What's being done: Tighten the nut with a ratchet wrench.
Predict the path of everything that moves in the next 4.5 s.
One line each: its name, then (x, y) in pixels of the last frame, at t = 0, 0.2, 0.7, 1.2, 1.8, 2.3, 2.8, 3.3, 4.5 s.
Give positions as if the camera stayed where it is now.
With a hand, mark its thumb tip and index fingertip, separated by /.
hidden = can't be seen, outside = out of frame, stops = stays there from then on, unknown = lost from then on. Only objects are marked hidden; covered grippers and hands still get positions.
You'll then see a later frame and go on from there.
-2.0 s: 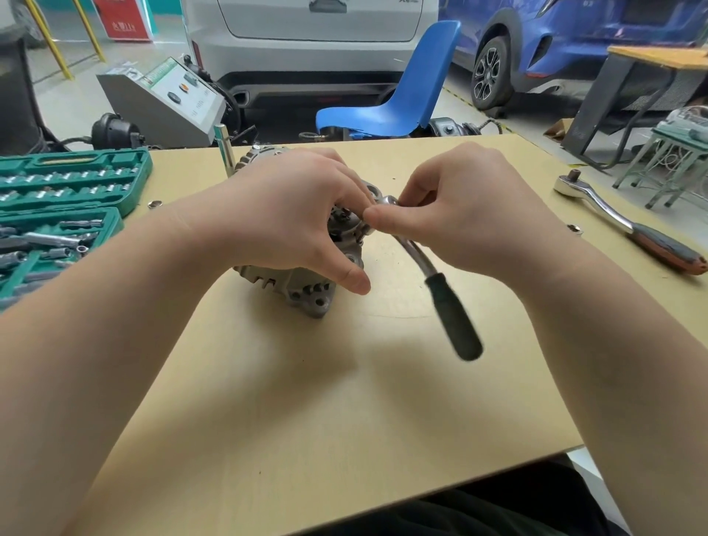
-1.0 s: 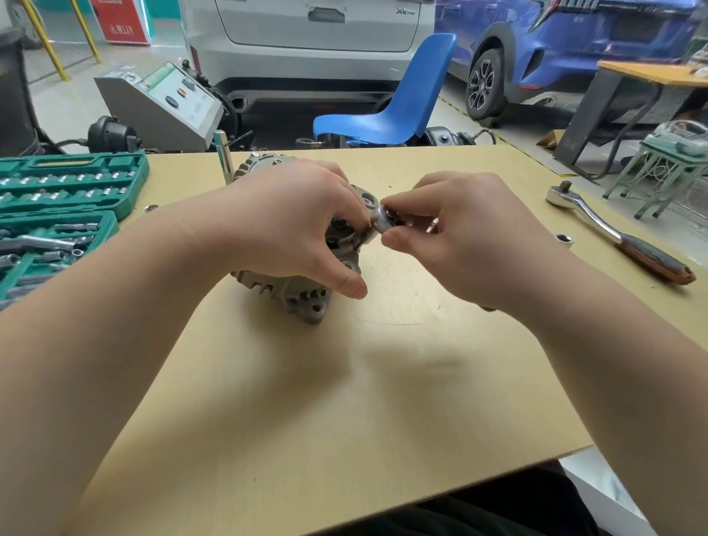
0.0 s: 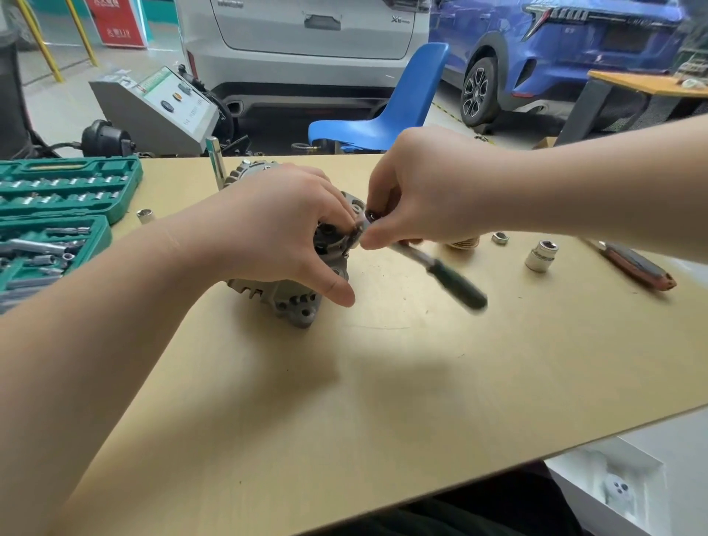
small ratchet wrench with dark green handle: (429, 263) (431, 254) (430, 265) (416, 279) (424, 274) (368, 223) (369, 233) (412, 283) (406, 298)
left hand: (367, 297)/(357, 243) (366, 294)/(361, 240) (365, 295)/(360, 244) (369, 292)/(365, 241) (367, 292)/(364, 236) (364, 295)/(352, 242) (364, 294)/(357, 245) (365, 295)/(365, 240) (364, 245)/(362, 249)
right hand: (355, 239)/(376, 232) (363, 246)/(381, 235) (361, 244)/(383, 234) (348, 236)/(372, 231) (353, 245)/(375, 237) (369, 242)/(368, 223) (373, 238)/(364, 228) (365, 244)/(380, 235) (366, 240)/(366, 230)

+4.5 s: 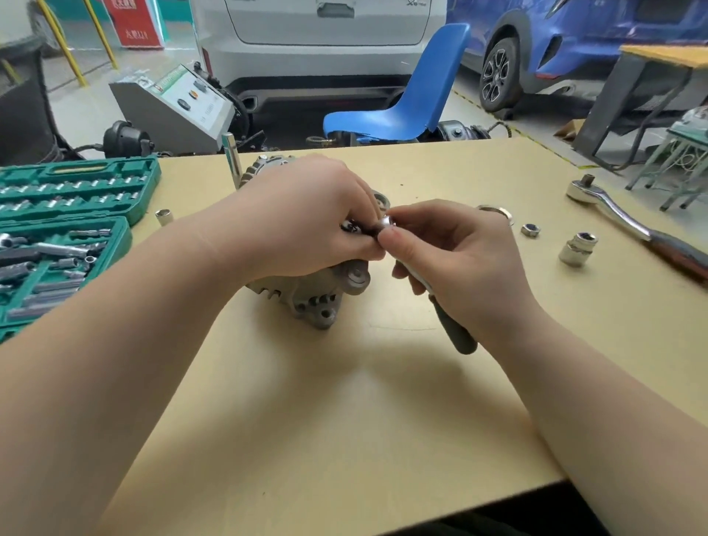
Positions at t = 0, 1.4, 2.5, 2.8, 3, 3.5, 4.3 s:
small ratchet wrench with dark green handle: (434, 298) (452, 274) (456, 269) (449, 278) (447, 281) (451, 274) (453, 273)
left hand: (388, 243)/(386, 247) (400, 250)/(391, 242) (399, 243)/(387, 240) (400, 238)/(392, 238) (398, 239)/(395, 235) (362, 221)/(378, 179) (387, 250)/(379, 199)
right hand: (389, 237)/(389, 226) (409, 234)/(421, 252) (369, 245)/(396, 230) (375, 230)/(395, 234) (380, 234)/(400, 232) (371, 231)/(400, 234) (371, 237)/(404, 234)

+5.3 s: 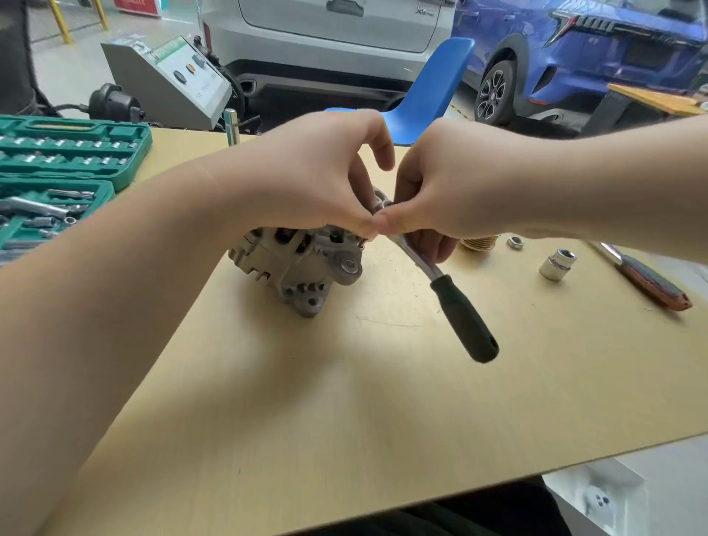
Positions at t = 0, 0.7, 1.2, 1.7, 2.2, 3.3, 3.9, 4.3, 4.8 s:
small ratchet wrench with dark green handle: (436, 277) (446, 269) (429, 281) (447, 258) (390, 220) (447, 265) (411, 211) (449, 249) (388, 219)
left hand: (389, 232)/(392, 170) (400, 194)/(393, 205) (401, 189)/(404, 196) (377, 222)/(400, 196) (379, 237)/(390, 225) (393, 239)/(391, 226) (390, 243)/(389, 232) (394, 240)/(390, 227) (385, 242)/(381, 233)
right hand: (366, 227)/(402, 234) (370, 237)/(401, 230) (363, 228)/(392, 232) (382, 239)/(397, 223) (388, 240)/(392, 221) (376, 237)/(396, 229) (387, 230)/(395, 218) (375, 233)/(409, 229) (387, 230)/(402, 216)

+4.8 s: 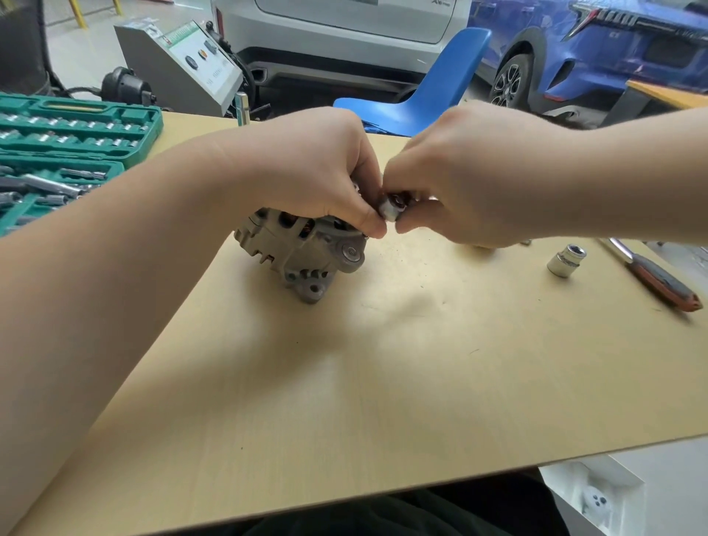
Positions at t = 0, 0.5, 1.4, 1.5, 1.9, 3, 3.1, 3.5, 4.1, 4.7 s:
small ratchet wrench with dark green handle: (396, 206) (398, 210) (396, 208) (391, 204) (392, 204) (444, 265) (388, 210) (467, 260) (391, 209) (451, 263)
right hand: (396, 216)/(410, 203) (400, 218)/(407, 198) (400, 220)/(402, 203) (387, 217)/(404, 207) (394, 220)/(405, 202) (366, 218)/(405, 228) (391, 212)/(412, 197) (386, 213)/(413, 209) (406, 219)/(400, 204) (383, 206)/(412, 216)

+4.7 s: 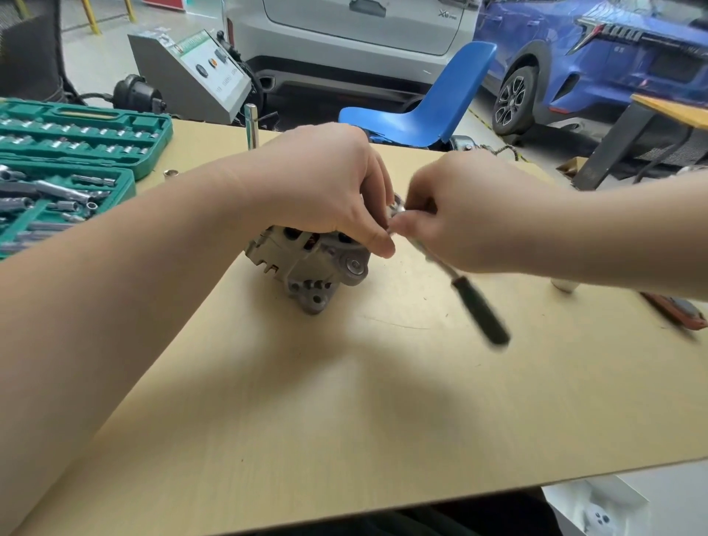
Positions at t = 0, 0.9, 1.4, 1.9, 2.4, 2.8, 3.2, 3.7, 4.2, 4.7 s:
small ratchet wrench with dark green handle: (455, 277) (445, 288) (454, 264) (461, 257) (442, 219) (457, 233) (441, 286) (438, 294) (455, 247) (455, 241)
right hand: (388, 220)/(417, 230) (406, 216)/(393, 251) (393, 218)/(412, 267) (391, 221)/(420, 256) (386, 217)/(400, 241) (390, 225)/(410, 249) (392, 221)/(406, 264) (392, 224)/(408, 269) (398, 227)/(404, 249) (391, 216)/(407, 249)

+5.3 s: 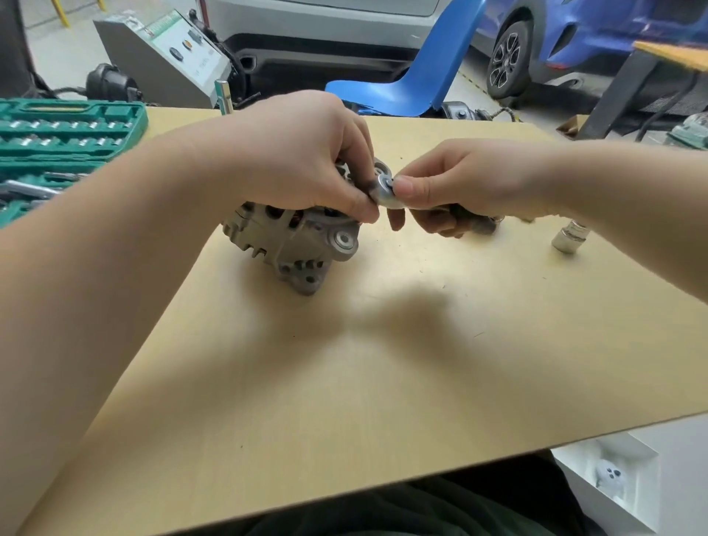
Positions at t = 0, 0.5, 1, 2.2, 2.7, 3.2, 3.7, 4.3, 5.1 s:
small ratchet wrench with dark green handle: (442, 209) (445, 196) (447, 198) (435, 187) (382, 189) (382, 189) (445, 218) (381, 192) (439, 251)
right hand: (373, 182)/(397, 232) (372, 177)/(408, 222) (374, 183)/(409, 224) (376, 190)/(408, 202) (377, 192)/(394, 194) (381, 191)/(391, 189) (374, 193)/(409, 212) (386, 194)/(395, 184) (365, 186)/(399, 231)

